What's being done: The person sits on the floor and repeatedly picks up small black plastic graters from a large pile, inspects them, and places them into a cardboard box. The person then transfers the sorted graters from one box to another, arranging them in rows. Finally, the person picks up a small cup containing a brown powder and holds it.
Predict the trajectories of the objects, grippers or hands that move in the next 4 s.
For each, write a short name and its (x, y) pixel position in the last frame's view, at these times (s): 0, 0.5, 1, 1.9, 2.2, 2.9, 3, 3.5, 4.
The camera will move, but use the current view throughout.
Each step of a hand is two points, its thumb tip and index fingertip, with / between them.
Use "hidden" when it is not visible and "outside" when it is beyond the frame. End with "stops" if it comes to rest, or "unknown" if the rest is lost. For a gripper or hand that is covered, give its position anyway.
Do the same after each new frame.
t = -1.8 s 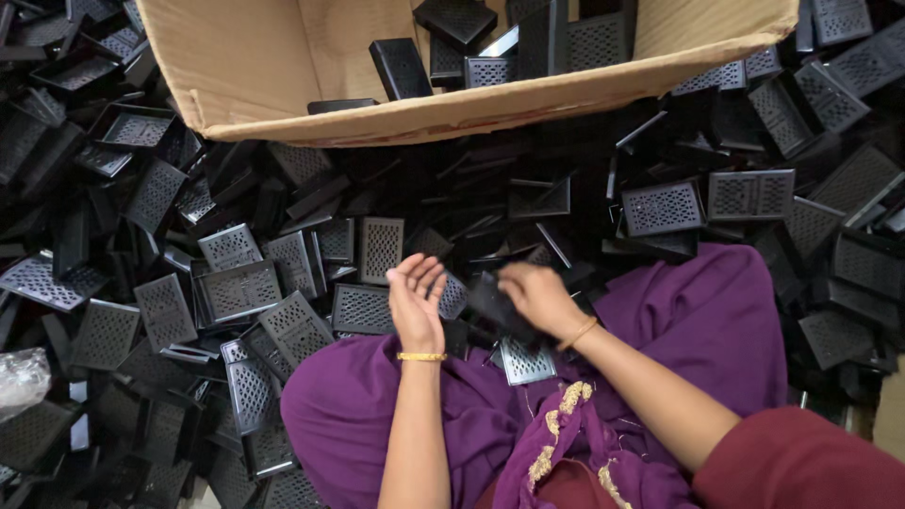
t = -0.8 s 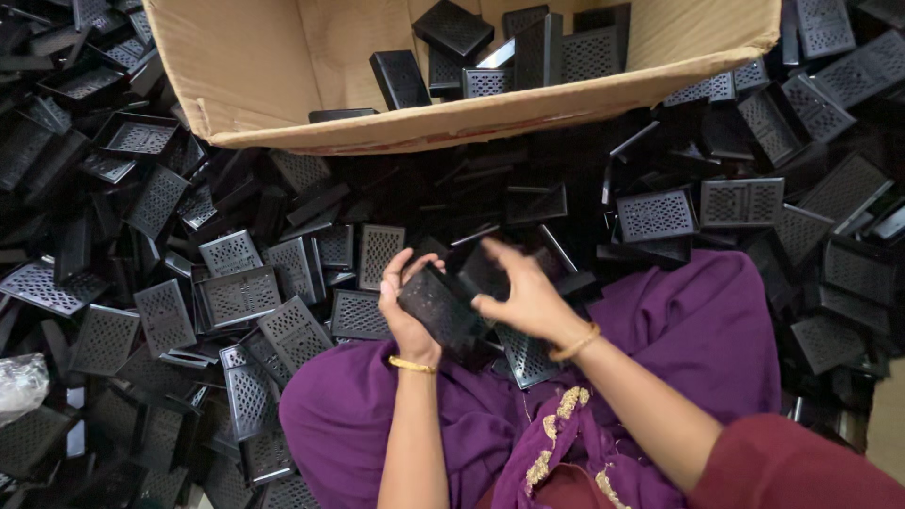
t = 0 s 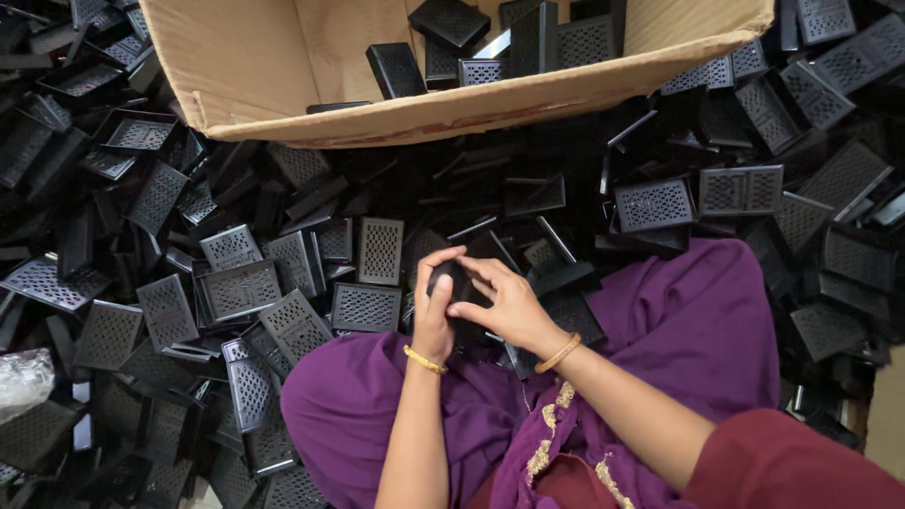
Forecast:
black plastic grater: (447, 286) (441, 294) (446, 272) (612, 60) stops
black plastic grater: hidden hidden hidden (418, 271) (502, 302) (492, 272) (494, 271) (484, 275) (500, 280)
left hand: (445, 279)/(455, 257) (395, 271)/(421, 270) (375, 274)/(401, 255) (393, 273)/(403, 245) (467, 279)/(487, 264) (467, 285)/(470, 262) (461, 268)/(470, 244) (493, 294)/(481, 237) (498, 312)/(495, 248)
right hand: (451, 311)/(456, 257) (472, 310)/(458, 281) (489, 284)/(466, 251) (498, 293)/(498, 240) (491, 308)/(470, 270) (574, 232)/(536, 224) (543, 257)/(509, 249) (502, 305)/(499, 257) (504, 320)/(502, 247)

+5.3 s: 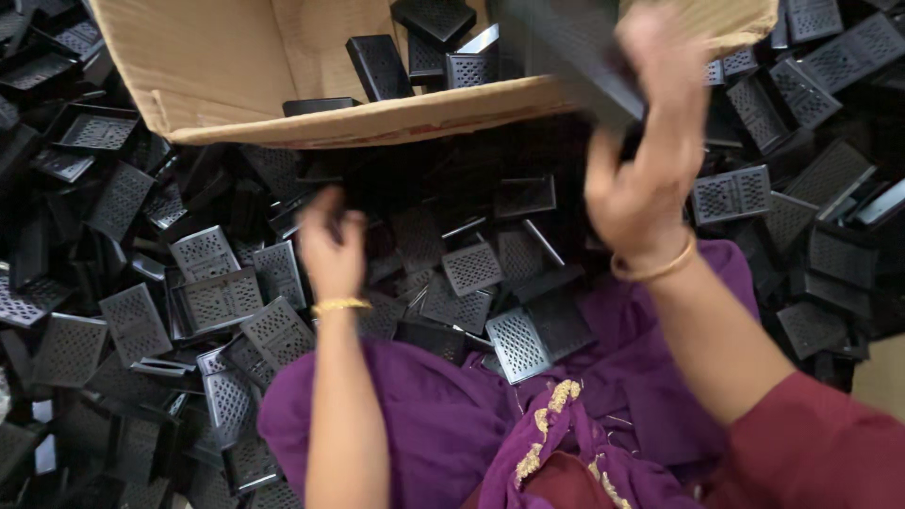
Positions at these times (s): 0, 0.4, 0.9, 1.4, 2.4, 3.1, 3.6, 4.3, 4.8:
black plastic grater: (580, 57) (608, 39) stops
black plastic grater: hidden (457, 265) (520, 256) (477, 266) (485, 266) (594, 84) (517, 49) stops
black plastic grater: hidden hidden hidden hidden hidden hidden hidden (481, 232) (488, 277)
left hand: (354, 215)/(333, 193) (344, 239)/(331, 230) (477, 308)/(455, 243) (491, 302)/(469, 226) (479, 279)/(460, 234) (411, 237)/(415, 220) (424, 244)/(424, 231) (452, 245)/(442, 221) (476, 296)/(473, 244)
right hand: (611, 116)/(631, 48) (469, 301)/(436, 259) (518, 244)/(511, 211) (493, 294)/(486, 236) (493, 310)/(485, 237) (588, 118)/(611, 71) (461, 225)/(459, 189) (511, 252)/(499, 222) (503, 284)/(491, 284)

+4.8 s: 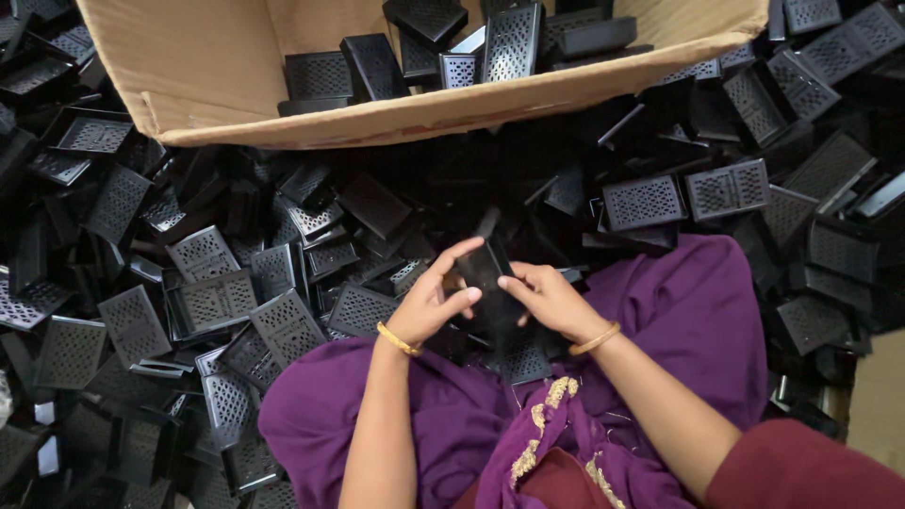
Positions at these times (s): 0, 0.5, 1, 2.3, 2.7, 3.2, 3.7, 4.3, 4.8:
black plastic grater: (488, 276) (490, 286) (491, 277) (455, 252) (301, 61) stops
black plastic grater: hidden hidden hidden hidden hidden hidden (490, 279) (502, 269) (508, 285)
left hand: (475, 294)/(472, 242) (476, 297)/(468, 239) (490, 308)/(480, 242) (400, 250)/(429, 224) (405, 239)/(411, 226) (431, 250)/(437, 238) (426, 258)/(419, 234) (476, 303)/(462, 242) (491, 311)/(488, 253)
right hand: (502, 282)/(491, 282) (539, 242)/(543, 227) (508, 313)/(507, 246) (499, 271)/(478, 239) (506, 173)/(493, 146) (451, 271)/(466, 259) (501, 286)/(494, 275) (527, 263)/(557, 209) (506, 323)/(501, 247)

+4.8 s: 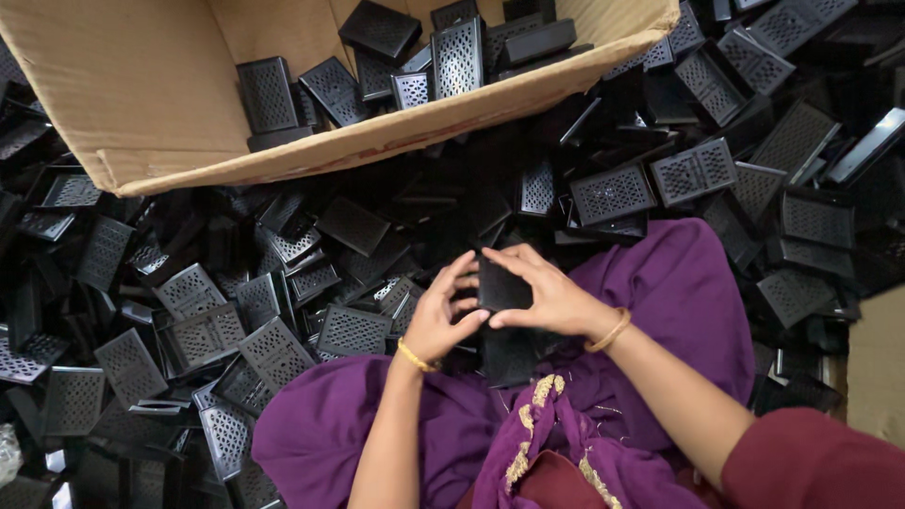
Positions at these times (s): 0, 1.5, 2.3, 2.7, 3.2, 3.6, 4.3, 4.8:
black plastic grater: (502, 287) (498, 278) (501, 295) (483, 282) (558, 41) (479, 15) hidden hidden
black plastic grater: hidden hidden hidden hidden hidden (526, 265) (448, 281) (491, 286)
left hand: (483, 316)/(475, 259) (497, 315)/(481, 247) (502, 318)/(487, 264) (437, 273)/(456, 260) (402, 252)/(419, 232) (430, 252)/(440, 236) (413, 267)/(406, 239) (485, 318)/(473, 255)
right hand: (499, 326)/(486, 251) (498, 306)/(507, 239) (501, 325)/(497, 251) (519, 302)/(497, 268) (599, 140)/(607, 68) (564, 295)/(558, 266) (483, 280)/(482, 268) (502, 320)/(490, 256)

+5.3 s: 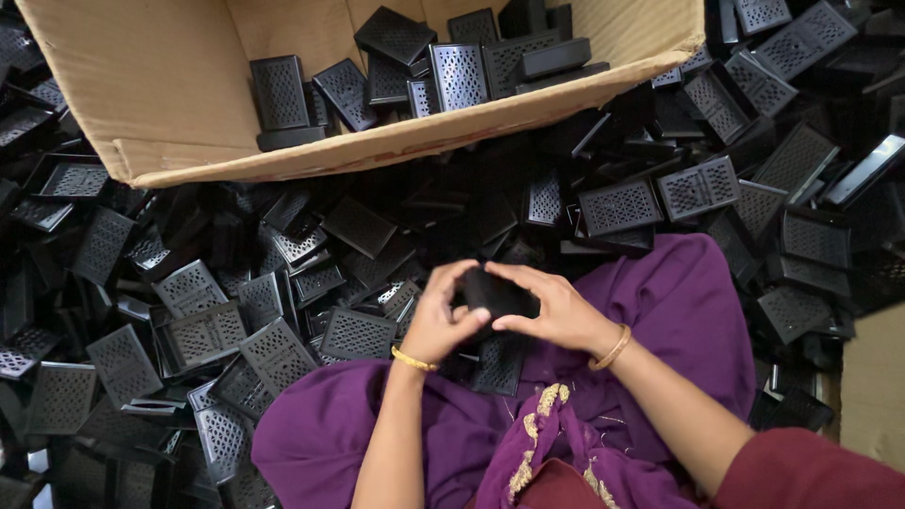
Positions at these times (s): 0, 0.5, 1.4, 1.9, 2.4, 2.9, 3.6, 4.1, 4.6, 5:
black plastic grater: (495, 294) (480, 284) (480, 131) (481, 17) stops
black plastic grater: hidden hidden (518, 266) (444, 288) (471, 302) (466, 279) (481, 293) (472, 291) (470, 281) outside
left hand: (483, 311)/(473, 262) (438, 278)/(456, 258) (420, 259)/(427, 245) (418, 266)/(420, 240) (465, 287)/(463, 260) (470, 291)/(463, 264) (488, 326)/(471, 265) (443, 271)/(451, 260) (420, 266)/(441, 250) (407, 257)/(416, 246)
right hand: (498, 329)/(490, 263) (518, 304)/(496, 272) (530, 287)/(512, 273) (496, 266)/(500, 247) (518, 267)/(520, 242) (476, 295)/(486, 275) (492, 334)/(484, 259) (484, 325)/(487, 259) (488, 291)/(486, 257) (572, 167)/(565, 140)

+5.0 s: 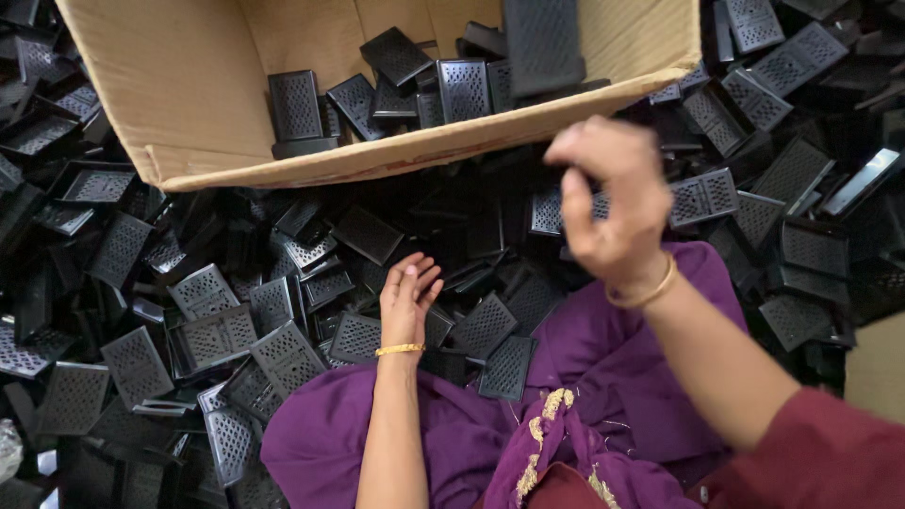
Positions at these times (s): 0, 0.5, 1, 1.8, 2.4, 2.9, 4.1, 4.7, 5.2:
black plastic grater: hidden hidden (504, 190) (466, 321) (472, 334) (485, 297) (590, 32) (600, 68) (600, 68)
perforated black grater half: hidden hidden hidden (488, 257) (501, 296) (499, 297) (590, 32) (600, 68) (600, 68)
black plastic grater cover: hidden hidden hidden hidden hidden hidden hidden (541, 239) (445, 297)
left hand: (412, 266)/(421, 255) (434, 272)/(440, 261) (442, 277)/(444, 259) (429, 279)/(463, 265) (471, 306)/(481, 283) (488, 332)/(469, 250) (412, 263)/(421, 252) (472, 290)/(462, 250) (410, 264)/(440, 246)
right hand: (575, 177)/(568, 150) (611, 219)/(596, 185) (512, 218)/(508, 193) (499, 271)/(502, 251) (499, 326)/(493, 282) (484, 335)/(492, 273) (617, 132)/(641, 68) (543, 258)/(549, 256) (515, 210)/(531, 193)

